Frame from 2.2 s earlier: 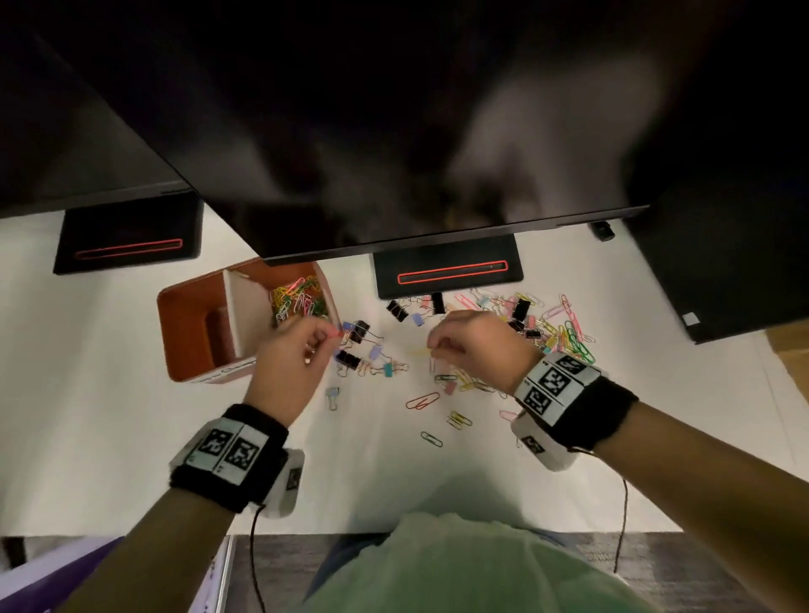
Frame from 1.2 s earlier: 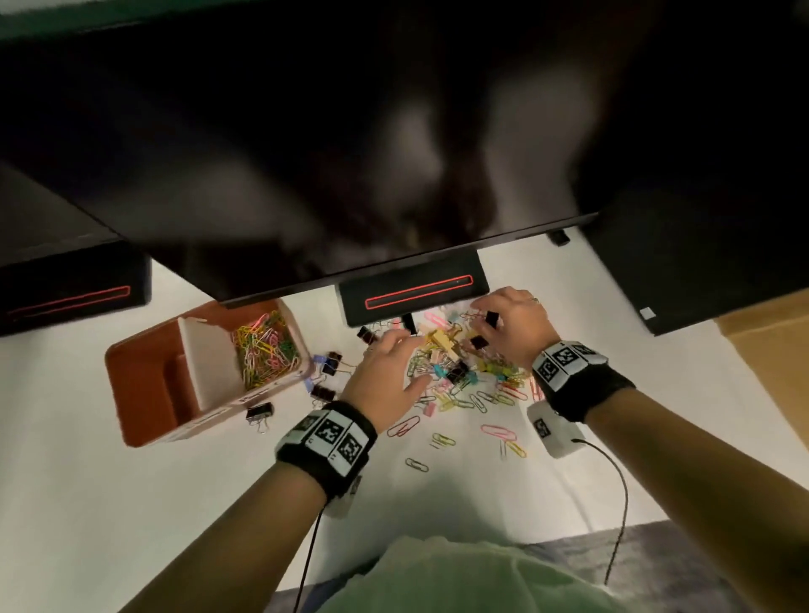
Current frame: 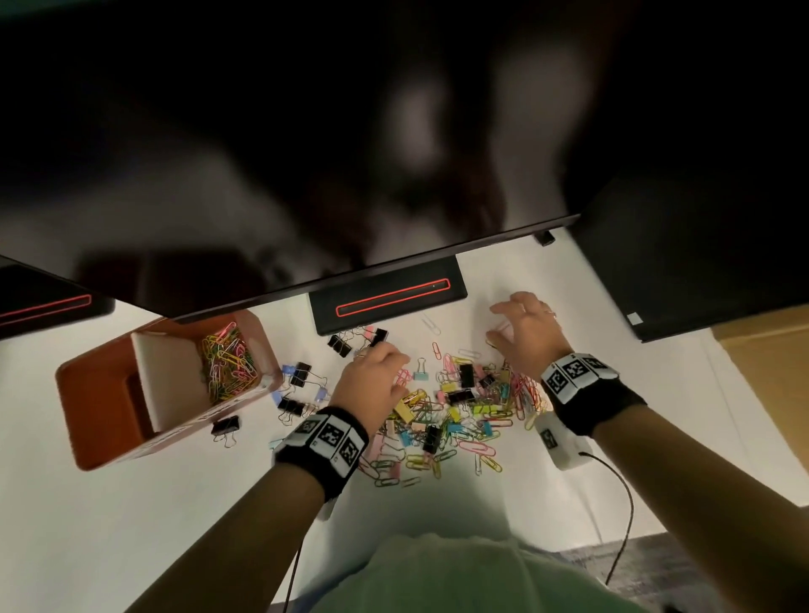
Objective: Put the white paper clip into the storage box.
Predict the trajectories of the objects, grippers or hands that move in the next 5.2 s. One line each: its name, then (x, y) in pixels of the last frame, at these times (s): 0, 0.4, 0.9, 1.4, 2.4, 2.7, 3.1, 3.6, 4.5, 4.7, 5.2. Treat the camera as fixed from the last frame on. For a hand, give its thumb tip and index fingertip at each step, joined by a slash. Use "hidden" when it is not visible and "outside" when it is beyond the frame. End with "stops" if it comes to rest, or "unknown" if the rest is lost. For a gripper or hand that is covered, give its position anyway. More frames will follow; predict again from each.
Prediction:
pink paper clip: (403, 377) (403, 378) (365, 369) (317, 359) hidden hidden hidden hidden hidden hidden hidden
red paper clip: (437, 350) (437, 350) (433, 353) (392, 349) hidden hidden hidden hidden hidden hidden hidden
green paper clips: hidden hidden hidden hidden hidden (523, 359) hidden hidden (525, 357) (518, 356) (506, 341)
white paper clip: hidden hidden hidden hidden hidden hidden hidden hidden hidden (498, 350) (458, 336)
left hand: (406, 383)/(409, 354) (399, 380)/(402, 365) (399, 379)/(397, 379) (320, 368)/(316, 362) (360, 363)/(368, 340) (429, 341)/(448, 317) (416, 353)/(443, 335) (429, 355)/(430, 353) (509, 360)/(516, 349) (494, 348)/(497, 344) (458, 335)/(457, 327)
right hand: (491, 334)/(493, 310) (448, 366)/(443, 347) (443, 360)/(440, 361) (394, 357)/(390, 352) (440, 331)/(437, 312) (517, 307)/(505, 284) (499, 359)/(483, 329) (487, 340)/(476, 331) (527, 377)/(519, 353) (516, 366)/(515, 353) (511, 345)/(509, 337)

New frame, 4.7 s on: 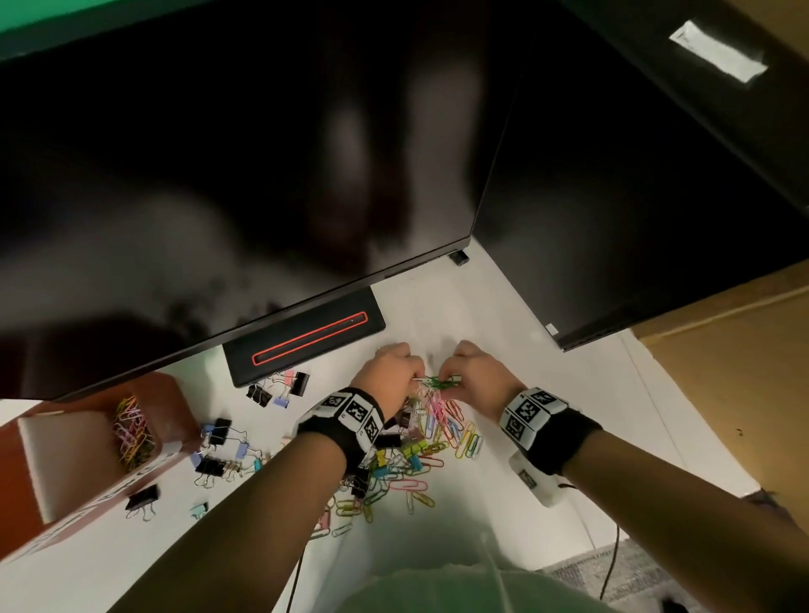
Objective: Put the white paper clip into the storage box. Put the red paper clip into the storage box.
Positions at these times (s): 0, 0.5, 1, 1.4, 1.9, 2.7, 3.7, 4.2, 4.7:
green paper clips: (444, 382) (430, 368) (391, 371) (112, 424) hidden hidden hidden hidden hidden
white paper clip: (421, 379) (382, 369) (300, 375) (82, 437) hidden hidden hidden hidden hidden
large red paper clip: hidden hidden hidden (277, 527) (277, 527) (277, 527) (291, 523) (283, 501) (303, 466)
left hand: (416, 377)/(421, 373) (380, 368)/(381, 359) (304, 380)/(304, 379) (89, 447)/(81, 452) (180, 502)/(188, 479) (268, 489)/(260, 467) (285, 524)/(287, 513) (277, 510)/(286, 492) (295, 466)/(300, 460)
right hand: (439, 394)/(439, 380) (432, 373)/(432, 364) (398, 377)/(398, 372) (118, 441)/(120, 426) (249, 464)/(248, 436) (310, 439)/(311, 430) (311, 456)/(301, 422) (317, 463)/(321, 454) (318, 450)/(322, 446)

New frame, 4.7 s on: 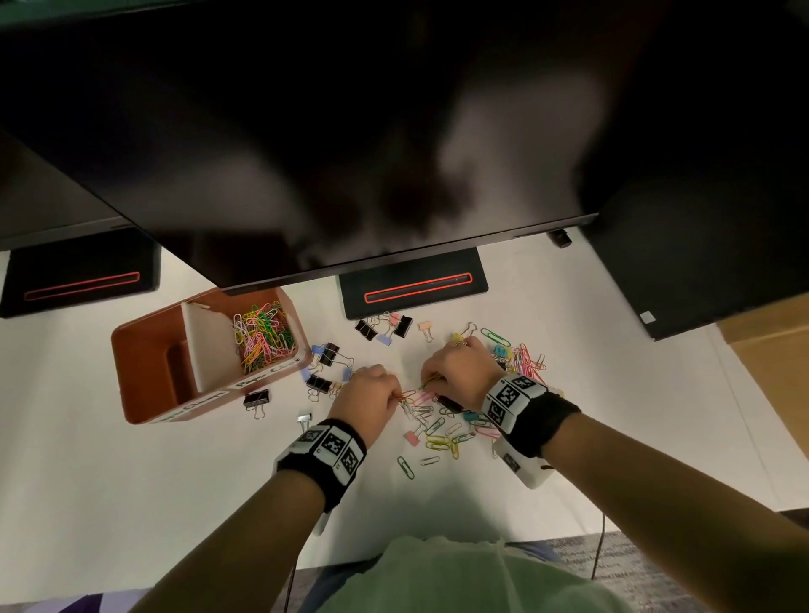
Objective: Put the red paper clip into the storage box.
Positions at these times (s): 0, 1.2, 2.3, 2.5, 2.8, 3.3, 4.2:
black binder clip: (450, 403) hidden (474, 391) (477, 401) stops
large red paper clip: (406, 396) (221, 335) hidden hidden hidden hidden hidden
pink and white paper clips: hidden hidden hidden (425, 398) (414, 397) (417, 395) (287, 342)
orange and green paper clips: hidden hidden hidden hidden (437, 373) (433, 375) (337, 329)
left hand: (397, 395)/(399, 391) (233, 350)/(226, 332) (434, 416)/(425, 381) (428, 416)/(424, 391) (429, 414)/(419, 391) (410, 394)/(412, 393) (290, 351)/(291, 348)
right hand: (424, 382)/(423, 382) (225, 326)/(224, 303) (461, 397)/(457, 372) (463, 356)/(440, 346) (444, 375)/(434, 365) (444, 378)/(438, 369) (345, 337)/(344, 327)

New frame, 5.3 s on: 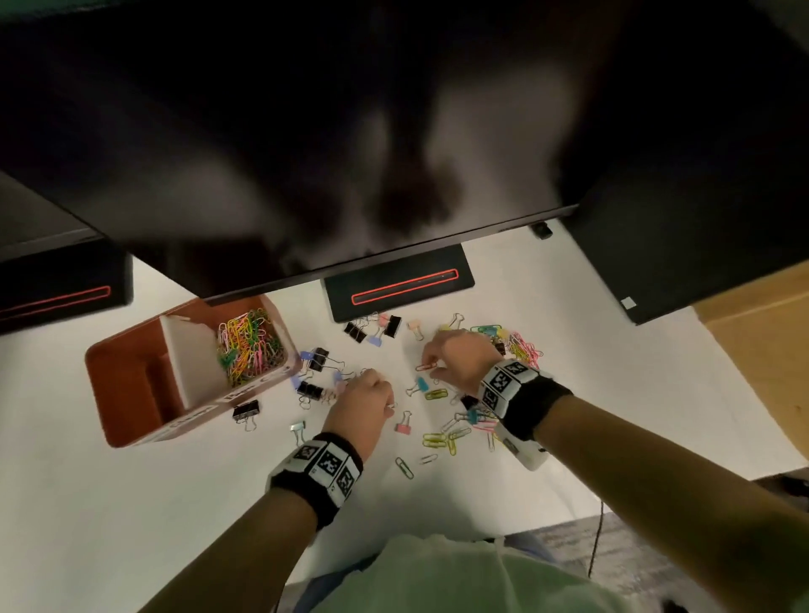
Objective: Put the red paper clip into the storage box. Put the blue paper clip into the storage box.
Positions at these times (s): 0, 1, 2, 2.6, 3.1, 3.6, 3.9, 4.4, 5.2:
bunch of yellow and white paper clips: hidden (412, 463) (433, 435) (432, 436) (292, 374) (210, 350) hidden hidden hidden
bunch of colored paper clips: (425, 368) (430, 400) (444, 358) (433, 378) (387, 377) (241, 333) hidden hidden hidden
left hand: (389, 404)/(392, 399) (403, 463)/(402, 462) (432, 425)/(427, 422) (428, 427)/(424, 425) (298, 384)/(294, 381) (216, 359)/(213, 335) (361, 395)/(362, 385) (421, 400)/(409, 398) (423, 412)/(424, 414)
right hand: (430, 372)/(425, 363) (433, 394)/(430, 393) (448, 359)/(448, 352) (442, 374)/(437, 372) (399, 371)/(399, 372) (251, 341)/(234, 315) (427, 367)/(416, 355) (443, 396)/(440, 383) (449, 378)/(443, 380)

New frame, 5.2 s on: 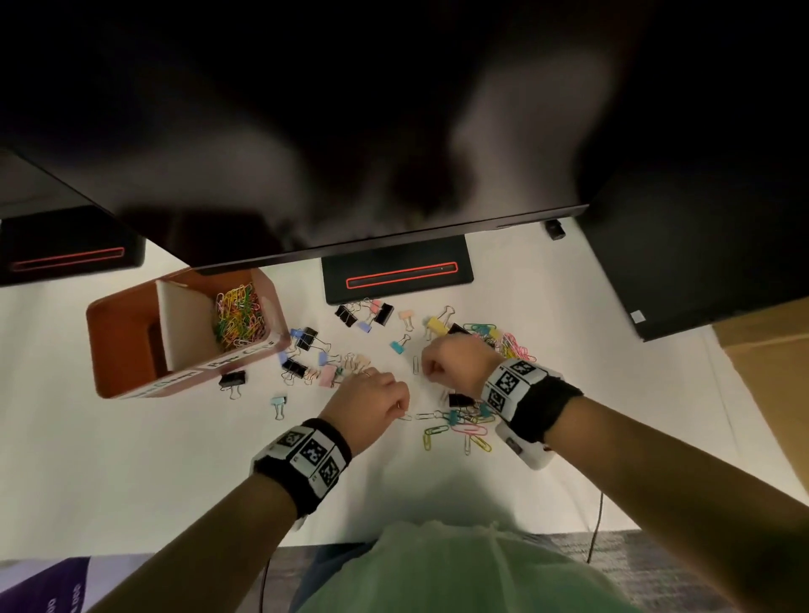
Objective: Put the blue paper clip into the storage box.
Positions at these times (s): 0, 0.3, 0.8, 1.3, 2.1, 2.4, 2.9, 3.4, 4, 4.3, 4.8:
bunch of yellow paper clips: (404, 416) (411, 416) (421, 415) (423, 411) (434, 430) (440, 429) (429, 410) (418, 405) (359, 363) (212, 318) hidden
bunch of green and white paper clips: hidden hidden hidden hidden hidden (485, 313) (472, 332) (470, 339) (449, 318) (277, 295) hidden
left hand: (400, 403)/(401, 405) (407, 406)/(405, 405) (414, 411)/(414, 407) (418, 399)/(418, 402) (430, 433)/(443, 416) (440, 424)/(439, 415) (424, 403)/(421, 400) (415, 395)/(414, 391) (356, 364)/(357, 364) (213, 326)/(211, 319) (227, 334)/(232, 310)
right hand: (430, 373)/(426, 373) (418, 363)/(411, 361) (429, 369)/(423, 369) (441, 393)/(438, 398) (485, 329)/(477, 321) (484, 318)/(479, 311) (475, 333)/(468, 330) (471, 342)/(464, 337) (452, 317)/(450, 316) (279, 295)/(280, 293) (256, 320)/(256, 304)

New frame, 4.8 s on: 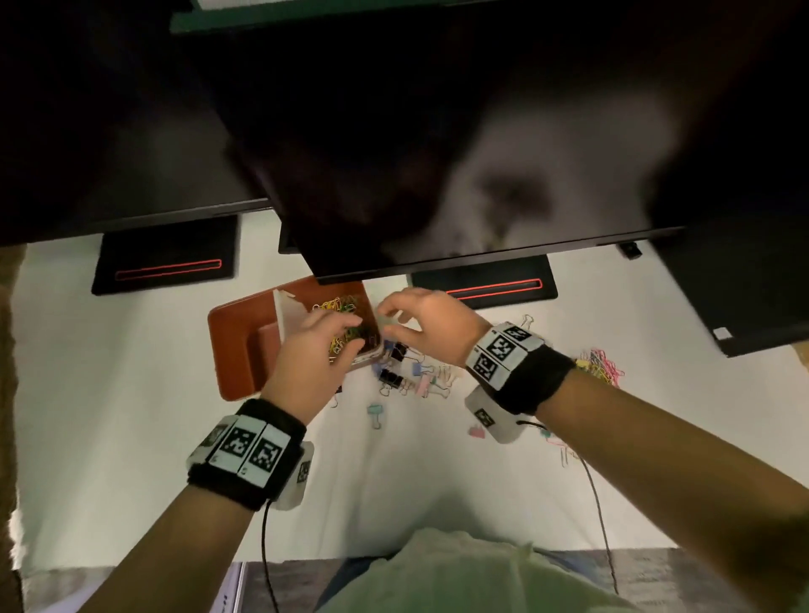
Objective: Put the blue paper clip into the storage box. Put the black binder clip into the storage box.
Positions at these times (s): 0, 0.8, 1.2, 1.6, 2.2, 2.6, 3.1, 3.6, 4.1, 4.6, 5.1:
pink and yellow paper clips: hidden hidden hidden (601, 347) (605, 351) (613, 363) (609, 356) (452, 306) hidden hidden hidden
small paper clip: hidden hidden hidden hidden hidden (545, 380) (541, 369) (361, 317) (345, 319) hidden hidden
left hand: (361, 339)/(362, 317) (553, 377)/(552, 348) (527, 370)/(531, 358) (510, 379)/(510, 360) (546, 388)/(561, 382) (545, 377)/(544, 375) (533, 369)/(535, 370) (367, 323)/(364, 321) (339, 330)/(344, 313) (456, 303)/(423, 283) (446, 266)/(409, 277)
right hand: (382, 328)/(376, 313) (614, 378)/(590, 353) (605, 367)/(580, 344) (609, 349)/(590, 339) (620, 360)/(597, 346) (614, 374)/(598, 358) (606, 359)/(599, 356) (454, 311)/(450, 308) (377, 323)/(372, 306) (578, 343)/(577, 328) (578, 344)/(576, 322)

